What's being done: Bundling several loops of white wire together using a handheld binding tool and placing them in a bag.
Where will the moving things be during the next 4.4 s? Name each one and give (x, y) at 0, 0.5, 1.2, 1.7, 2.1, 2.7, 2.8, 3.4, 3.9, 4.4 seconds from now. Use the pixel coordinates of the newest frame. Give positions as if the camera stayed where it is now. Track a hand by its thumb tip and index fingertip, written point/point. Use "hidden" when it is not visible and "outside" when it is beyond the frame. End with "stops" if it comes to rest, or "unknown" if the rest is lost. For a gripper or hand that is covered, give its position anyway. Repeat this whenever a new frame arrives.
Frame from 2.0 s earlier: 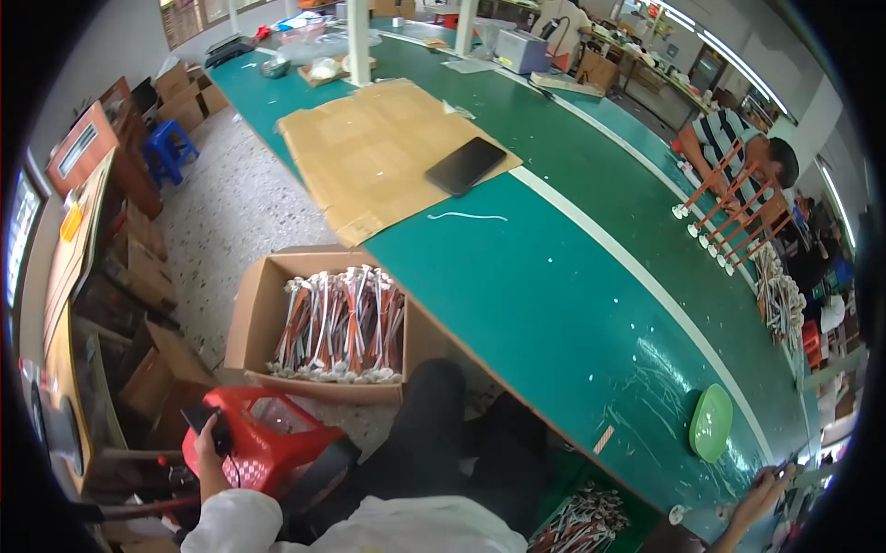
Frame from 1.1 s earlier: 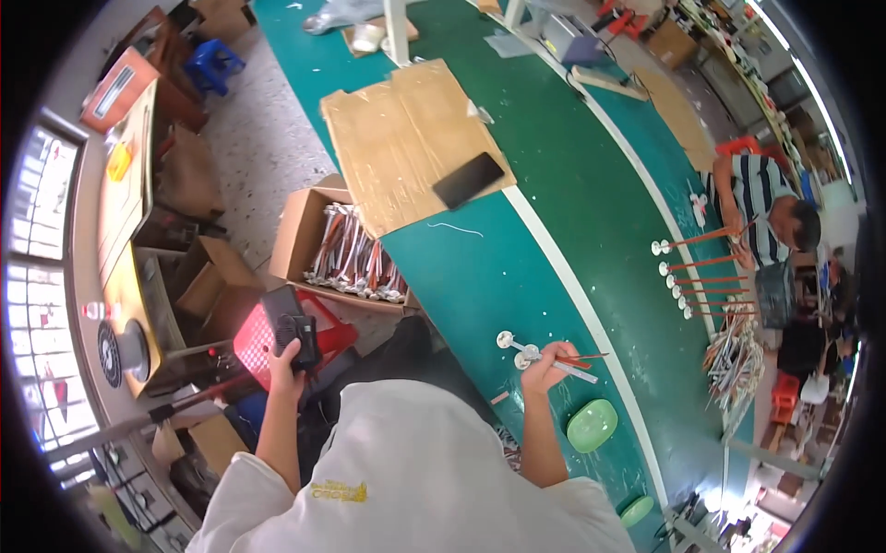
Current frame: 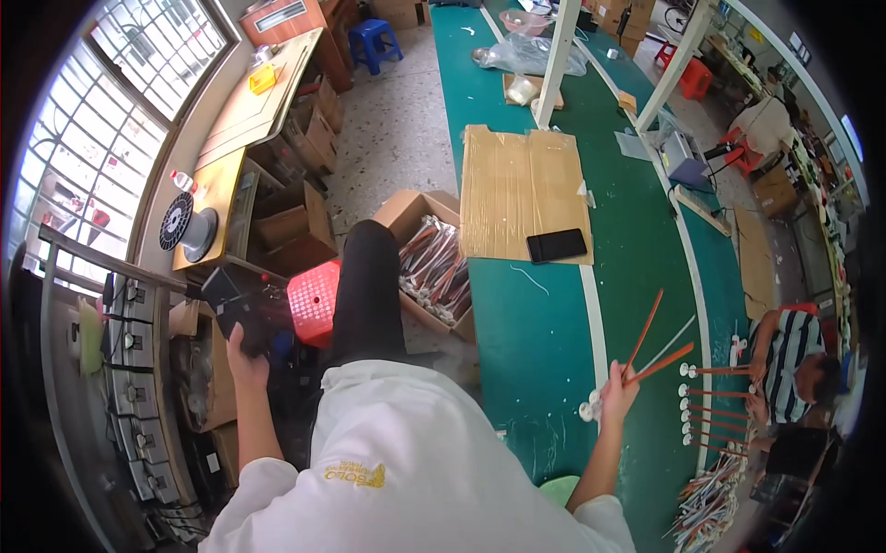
black handheld device with power bank: (241, 307) (255, 157) (292, 81) (313, 20) (319, 10) outside outside outside outside outside
bunch of orange and grey sticks with white caps: (631, 377) (614, 372) (458, 102) (437, 31) (411, 1) outside outside outside outside outside
left hand: (237, 324)/(245, 308) (248, 167)/(258, 153) (288, 81)/(296, 85) (310, 22)/(315, 24) (322, 8)/(320, 12) outside outside outside outside outside
right hand: (617, 363)/(615, 375) (590, 357)/(588, 368) (456, 95)/(450, 111) (422, 23)/(417, 36) outside outside outside outside outside outside

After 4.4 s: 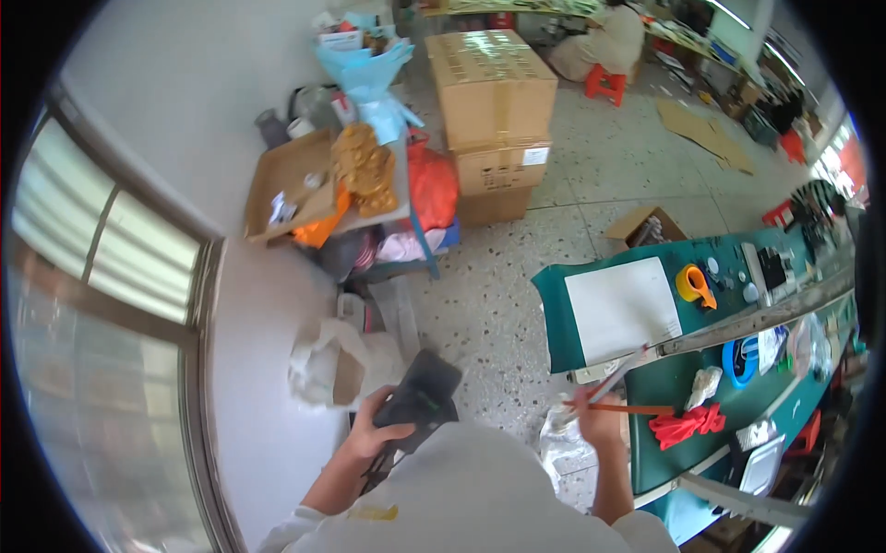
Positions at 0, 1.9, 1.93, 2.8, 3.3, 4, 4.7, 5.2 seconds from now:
black handheld device with power bank: (418, 401) (578, 22) (576, 20) (523, 8) (512, 1) outside outside (518, 4)
bunch of orange and grey sticks with white caps: (606, 397) (636, 10) (630, 7) outside outside outside outside hidden
left hand: (412, 428)/(405, 389) (581, 20)/(577, 25) (578, 18)/(574, 22) (526, 7)/(519, 10) outside/(511, 4) outside outside (518, 0)/(512, 7)
right hand: (578, 390)/(578, 403) (630, 23)/(629, 26) (621, 18)/(621, 21) outside outside outside outside (542, 15)/(541, 18)

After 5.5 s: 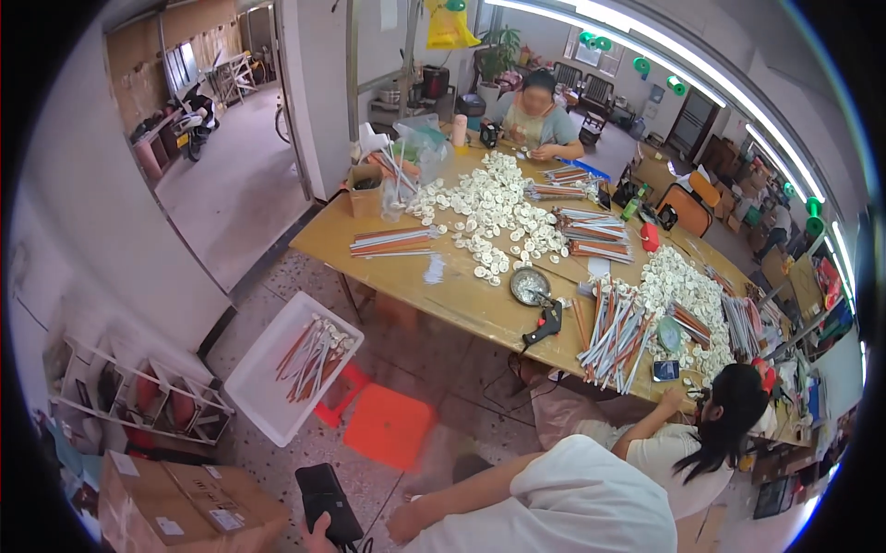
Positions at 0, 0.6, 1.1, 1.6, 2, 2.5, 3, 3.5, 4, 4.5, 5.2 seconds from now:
black handheld device with power bank: (328, 505) (339, 529) outside outside outside outside hidden hidden hidden hidden hidden
left hand: (321, 512)/(307, 497) (332, 536)/(319, 525) outside outside outside outside unknown
right hand: (406, 540)/(404, 535) outside (398, 547)/(398, 542) outside outside outside outside unknown

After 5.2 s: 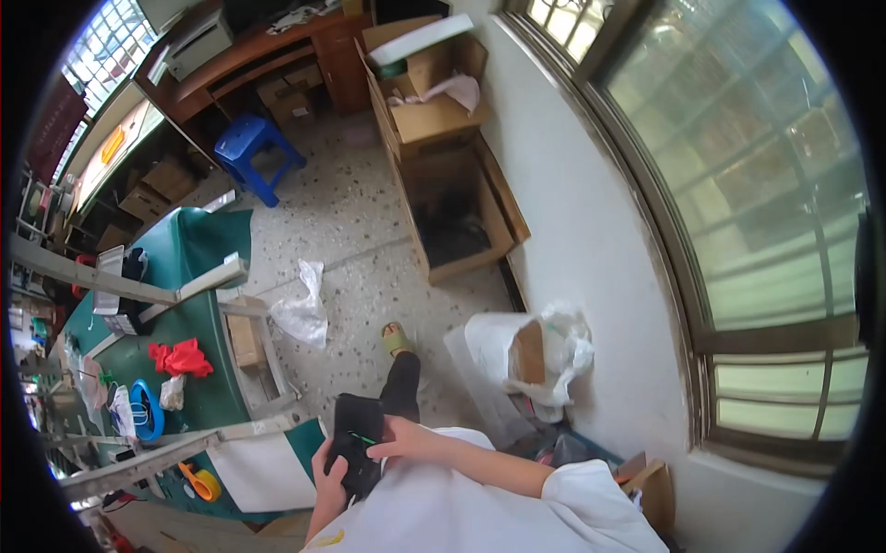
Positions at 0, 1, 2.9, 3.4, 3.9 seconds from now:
black handheld device with power bank: (356, 447) (189, 134) (59, 267) (65, 304) (68, 345)
left hand: (340, 459)/(331, 438) (183, 131)/(189, 142) (58, 268)/(61, 270) (63, 305)/(67, 308) (66, 338)/(72, 350)
right hand: (366, 450)/(360, 433) (204, 25)/(202, 27) unknown

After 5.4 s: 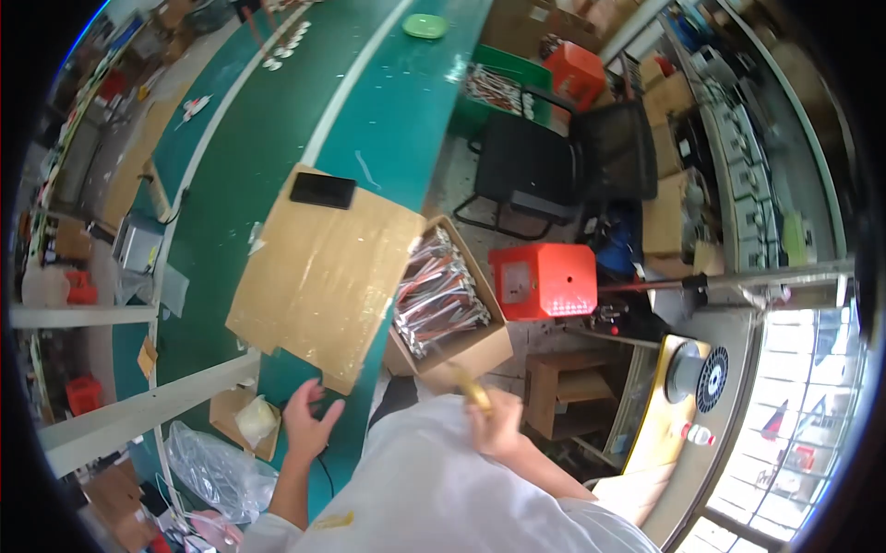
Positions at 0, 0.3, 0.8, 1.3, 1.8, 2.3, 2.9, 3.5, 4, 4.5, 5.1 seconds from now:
black handheld device with power bank: (317, 402) (311, 411) (303, 422) (297, 431) (299, 428) (306, 428) (313, 416) (313, 448) (400, 467) (521, 431) (607, 423)
yellow-handled scissors: (472, 390) (438, 379) (310, 333) stops
left hand: (330, 409)/(315, 385) (372, 353)/(380, 331) (303, 342)/(272, 326) (335, 452)/(287, 445) (313, 442)/(289, 437) (317, 440)/(310, 436) (314, 437)/(305, 428) (326, 491)/(305, 472) (380, 496)/(395, 436) (517, 439)/(523, 402) (616, 435)/(605, 398)
right hand: (466, 401)/(467, 403) (443, 414)/(442, 397) (620, 440)/(618, 439) (596, 414)/(595, 414) (571, 415)/(569, 416) (545, 461)/(543, 462) (362, 413)/(364, 397) (339, 431)/(332, 404) (453, 400)/(447, 387) (660, 412)/(655, 414) (715, 391)/(710, 390)

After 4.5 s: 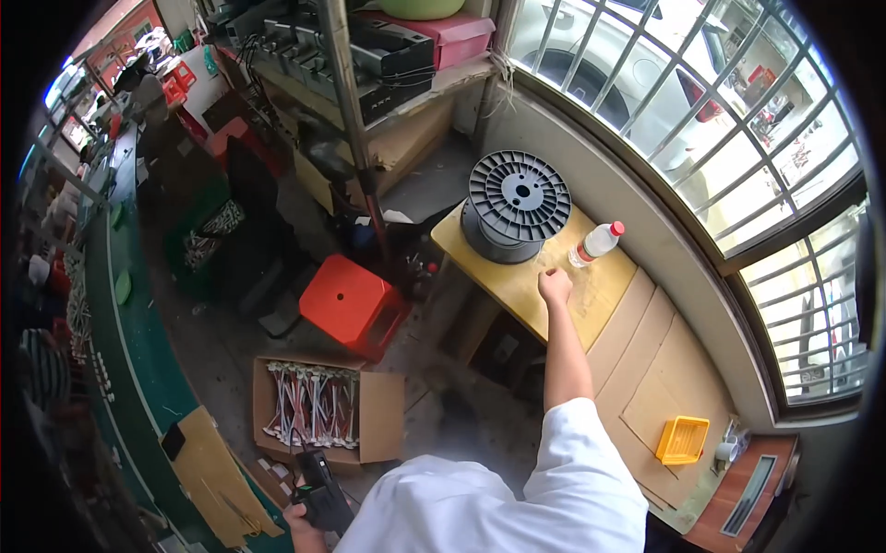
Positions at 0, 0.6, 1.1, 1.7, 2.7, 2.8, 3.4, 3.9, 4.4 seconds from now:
black handheld device with power bank: (320, 492) (347, 441) (435, 318) (380, 364) (413, 370) (411, 370) (326, 364) (215, 477) (306, 401)
white wire: hidden (564, 193) (453, 236) (491, 267) (467, 307) (479, 317) (383, 280) (417, 344) (346, 320)
left hand: (298, 507)/(309, 467) (327, 462)/(333, 417) (406, 330)/(437, 284) (360, 403)/(382, 330) (402, 405)/(414, 344) (406, 402)/(418, 341) (294, 385)/(304, 347) (192, 485)/(192, 469) (291, 430)/(291, 389)
right hand: (546, 277)/(548, 281) (563, 190)/(560, 196) (458, 347)/(451, 344) (585, 196)/(579, 195) (514, 256)/(505, 257) (548, 237)/(544, 239) (468, 161)/(460, 168) (578, 227)/(572, 226) (381, 247)/(382, 260)

